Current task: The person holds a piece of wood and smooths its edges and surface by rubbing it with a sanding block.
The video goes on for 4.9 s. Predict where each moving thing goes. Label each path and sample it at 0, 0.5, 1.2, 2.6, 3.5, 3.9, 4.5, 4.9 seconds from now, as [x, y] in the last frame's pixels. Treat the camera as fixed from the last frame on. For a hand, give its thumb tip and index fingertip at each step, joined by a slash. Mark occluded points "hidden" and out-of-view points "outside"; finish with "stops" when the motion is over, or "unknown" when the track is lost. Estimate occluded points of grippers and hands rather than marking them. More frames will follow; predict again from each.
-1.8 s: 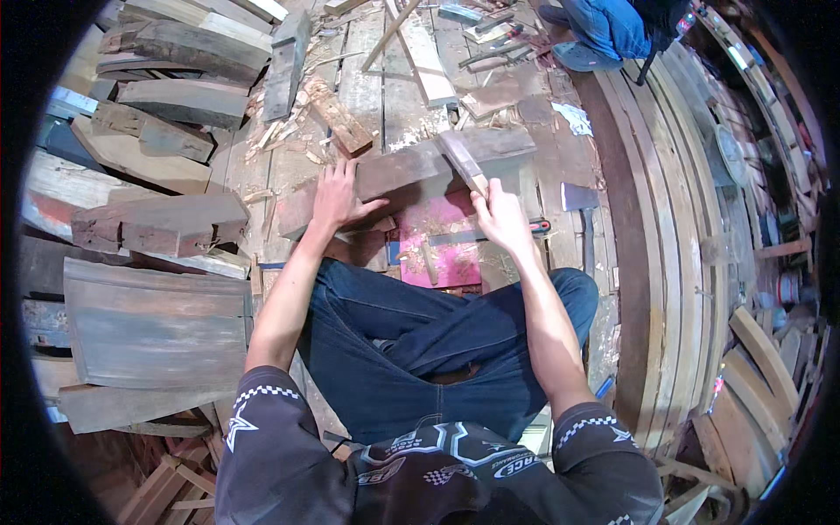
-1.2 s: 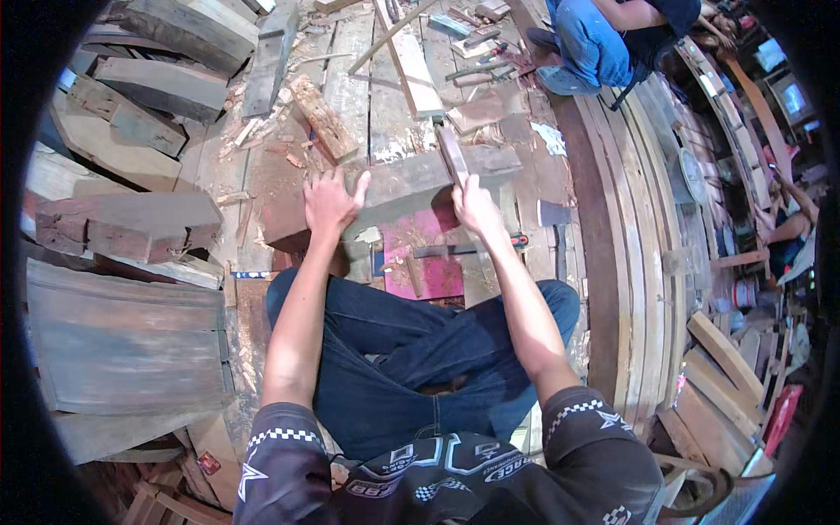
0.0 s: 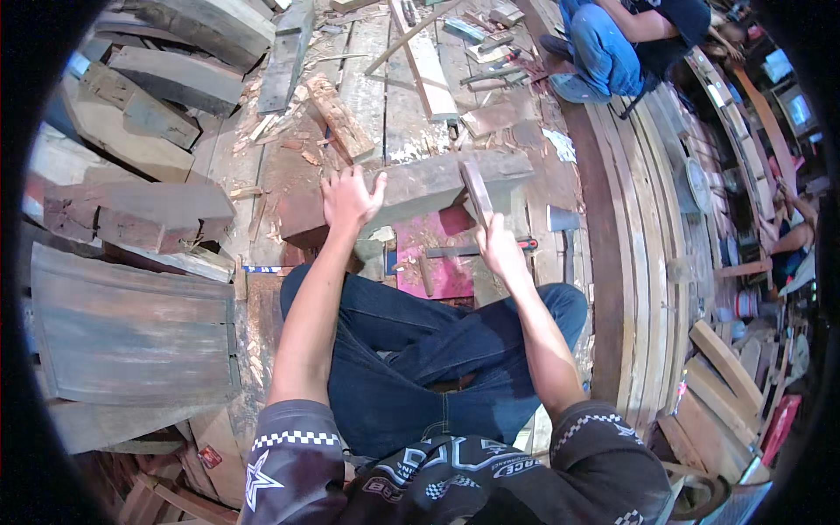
wooden sanding block with handle: [478, 196] [478, 201] [476, 170] [477, 182] [475, 176] [474, 176] [473, 197] [468, 189]
right hand: [476, 224]/[489, 220] [480, 231]/[493, 229] [476, 195]/[490, 193] [474, 211]/[487, 213] [476, 199]/[488, 166] [476, 197]/[485, 164] [474, 223]/[485, 189] [467, 212]/[481, 179]

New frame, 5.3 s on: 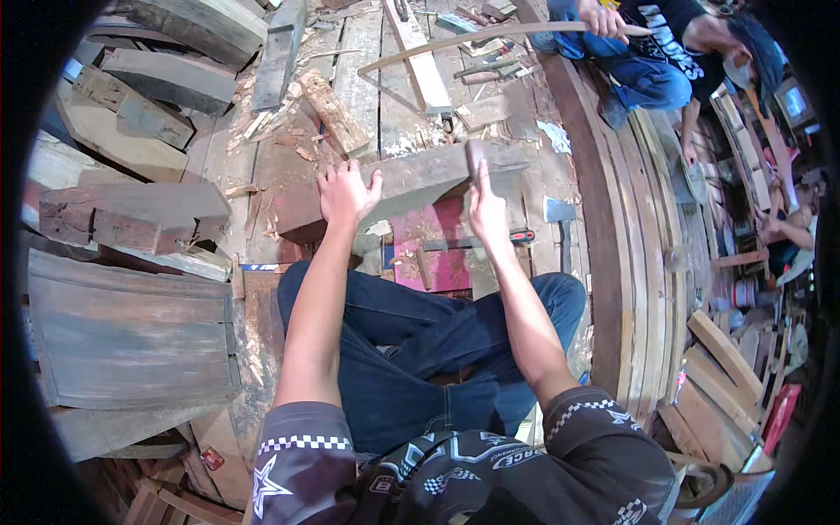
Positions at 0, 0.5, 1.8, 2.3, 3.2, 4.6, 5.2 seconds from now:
wooden sanding block with handle: [476, 169] [454, 178] [455, 179] [453, 181] [475, 180] [465, 156] [470, 169]
right hand: [473, 188]/[486, 157] [453, 202]/[467, 168] [460, 203]/[471, 170] [457, 209]/[467, 175] [476, 204]/[489, 170] [469, 180]/[478, 150] [472, 193]/[483, 161]

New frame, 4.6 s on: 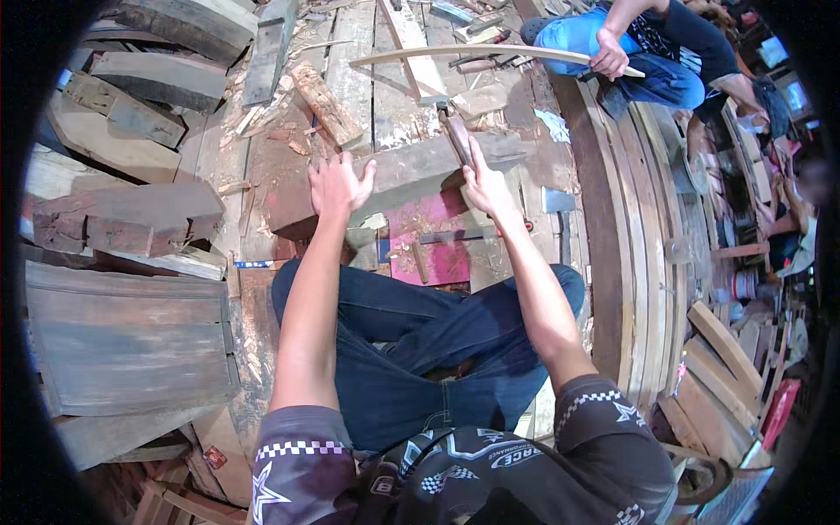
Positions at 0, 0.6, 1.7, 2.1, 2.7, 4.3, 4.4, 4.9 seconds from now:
wooden sanding block with handle: [462, 144] [467, 158] [467, 171] [506, 175] [512, 171] [499, 185] [498, 183] [488, 188]
curved dark wooden beam: [399, 175] [395, 175] [396, 174] [400, 174] [407, 174] [424, 185] [416, 182] [403, 183]
left hand: [372, 165]/[345, 160] [368, 163]/[339, 158] [368, 165]/[341, 161] [369, 164]/[339, 154] [402, 184]/[375, 144] [406, 175]/[405, 145] [368, 151]/[363, 140] [295, 147]/[285, 151]
right hand: [466, 170]/[475, 138] [470, 183]/[481, 149] [471, 198]/[483, 162] [506, 198]/[527, 184] [509, 195]/[521, 187] [502, 205]/[509, 204] [501, 204]/[507, 203] [492, 206]/[510, 191]

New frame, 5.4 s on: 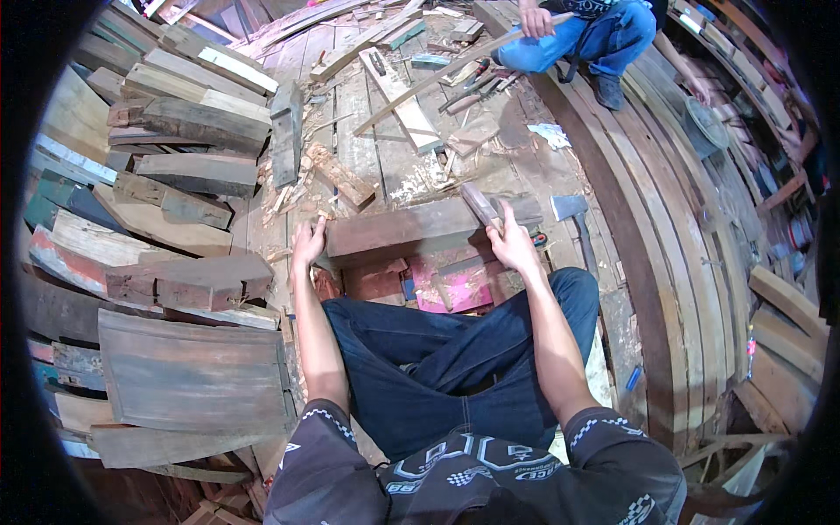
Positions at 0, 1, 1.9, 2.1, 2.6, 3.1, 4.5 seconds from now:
wooden sanding block with handle: [484, 211] [501, 211] [523, 208] [544, 208] [521, 209] [463, 209] [470, 217]
right hand: [491, 229]/[505, 198] [499, 237]/[513, 238] [523, 228]/[531, 200] [539, 224]/[550, 202] [523, 225]/[528, 198] [467, 231]/[480, 205] [517, 197]/[511, 191]

